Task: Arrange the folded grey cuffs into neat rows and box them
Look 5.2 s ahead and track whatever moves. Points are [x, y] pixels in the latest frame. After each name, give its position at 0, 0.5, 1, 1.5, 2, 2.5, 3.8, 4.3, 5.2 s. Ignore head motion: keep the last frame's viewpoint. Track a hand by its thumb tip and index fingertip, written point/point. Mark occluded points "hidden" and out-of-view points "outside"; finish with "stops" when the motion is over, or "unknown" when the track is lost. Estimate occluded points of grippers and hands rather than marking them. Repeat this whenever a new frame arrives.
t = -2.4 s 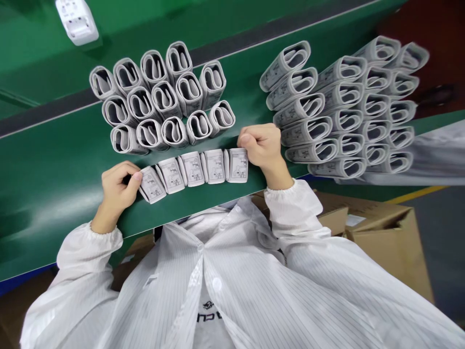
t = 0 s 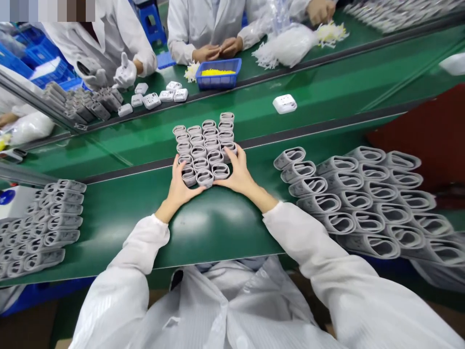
row of five folded grey cuffs: [205, 176] [195, 134] [114, 170] stops
bunch of folded grey cuffs: [204, 143] [197, 110] [123, 150] stops
row of five folded grey cuffs: hidden hidden [381, 244] [342, 234] [238, 207] [227, 230] [223, 256] stops
row of five folded grey cuffs: hidden hidden [367, 221] [339, 214] [245, 183] [230, 196] [219, 209] [222, 202] [217, 218]
row of five folded grey cuffs: hidden hidden [356, 197] [336, 186] [221, 166] [220, 170] [220, 170] [220, 170] [221, 175]
row of five folded grey cuffs: hidden hidden [342, 170] [335, 163] [219, 152] stops
left hand: [204, 192]/[184, 163] [194, 143]/[179, 126] [211, 174]/[207, 161] [233, 204]/[237, 192] [211, 189]/[207, 169] [202, 240]/[206, 224] [212, 270]/[225, 247] [211, 266]/[224, 242] [216, 271]/[219, 239]
right hand: [212, 185]/[223, 150] [207, 136]/[218, 116] [251, 204]/[248, 186] [348, 183]/[371, 178] [242, 211]/[249, 186] [261, 217]/[268, 189] [249, 215]/[234, 210] [249, 213]/[233, 206] [249, 183]/[254, 166]

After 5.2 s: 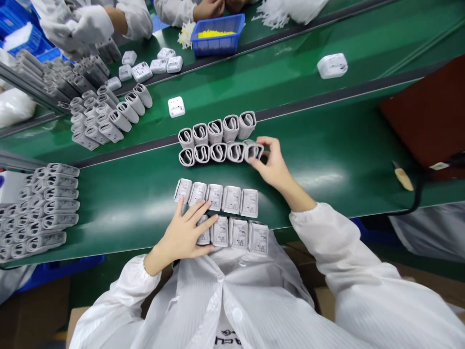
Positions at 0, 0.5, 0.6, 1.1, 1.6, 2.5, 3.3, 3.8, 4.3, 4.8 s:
row of five folded grey cuffs: [219, 232] [226, 228] [226, 227] [230, 206] [225, 211] stops
row of five folded grey cuffs: [214, 197] [214, 197] [214, 197] [213, 182] stops
row of five folded grey cuffs: [219, 152] [212, 162] stops
row of five folded grey cuffs: [215, 131] [214, 133] [210, 139] [204, 137] [205, 139] [211, 139] stops
left hand: [214, 246]/[217, 217] [217, 239]/[222, 212] [216, 237]/[220, 212] [221, 220]/[221, 194] [163, 130]/[168, 133] [178, 148]/[179, 142] stops
right hand: [247, 160]/[253, 142] [242, 125]/[244, 117] [239, 141]/[242, 131] [252, 140]/[248, 125] [232, 125]/[233, 121] [240, 142]/[242, 124] stops

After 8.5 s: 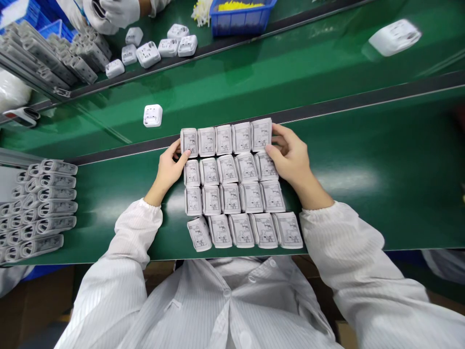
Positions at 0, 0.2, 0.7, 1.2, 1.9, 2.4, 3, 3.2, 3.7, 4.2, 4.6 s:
right hand: [261, 147]/[265, 125] [260, 147]/[265, 124] [261, 147]/[266, 124] [260, 148]/[265, 124] [262, 146]/[271, 126] [264, 144]/[274, 124] [265, 143]/[274, 124] [267, 143]/[275, 122] [215, 137]/[220, 132] [241, 114]/[233, 118] [266, 136]/[269, 120]

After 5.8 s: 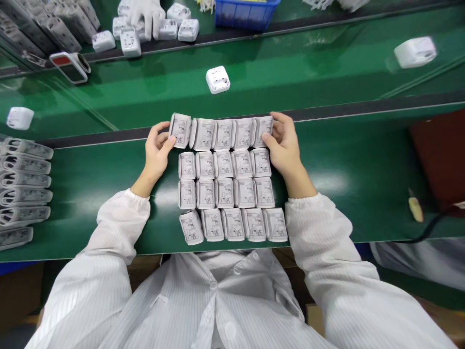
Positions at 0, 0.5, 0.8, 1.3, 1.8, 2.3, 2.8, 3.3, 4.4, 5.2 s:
left hand: [173, 140]/[171, 122] [172, 141]/[170, 124] [172, 140]/[170, 124] [172, 141]/[170, 124] [184, 144]/[173, 117] [185, 145]/[172, 116] [184, 145]/[175, 118] stops

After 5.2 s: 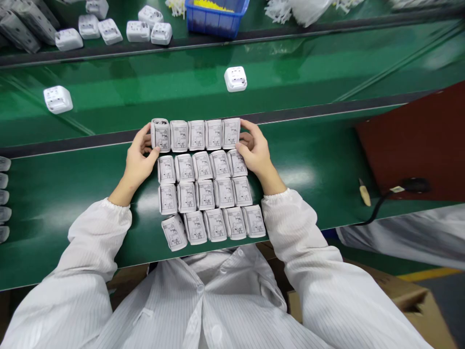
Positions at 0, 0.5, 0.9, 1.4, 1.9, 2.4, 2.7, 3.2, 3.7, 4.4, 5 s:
left hand: [160, 150]/[150, 122] [160, 150]/[150, 122] [160, 149]/[150, 123] [160, 149]/[151, 123] [161, 148]/[152, 124] [157, 148]/[152, 126] [157, 147]/[153, 127] [163, 148]/[152, 133] [165, 148]/[156, 164] [168, 160]/[162, 158] [158, 152]/[160, 160]
right hand: [232, 145]/[234, 119] [232, 145]/[234, 119] [233, 145]/[235, 120] [232, 144]/[235, 120] [233, 144]/[235, 120] [233, 145]/[235, 121] [232, 145]/[234, 121] [232, 143]/[236, 122] [231, 143]/[241, 155] stops

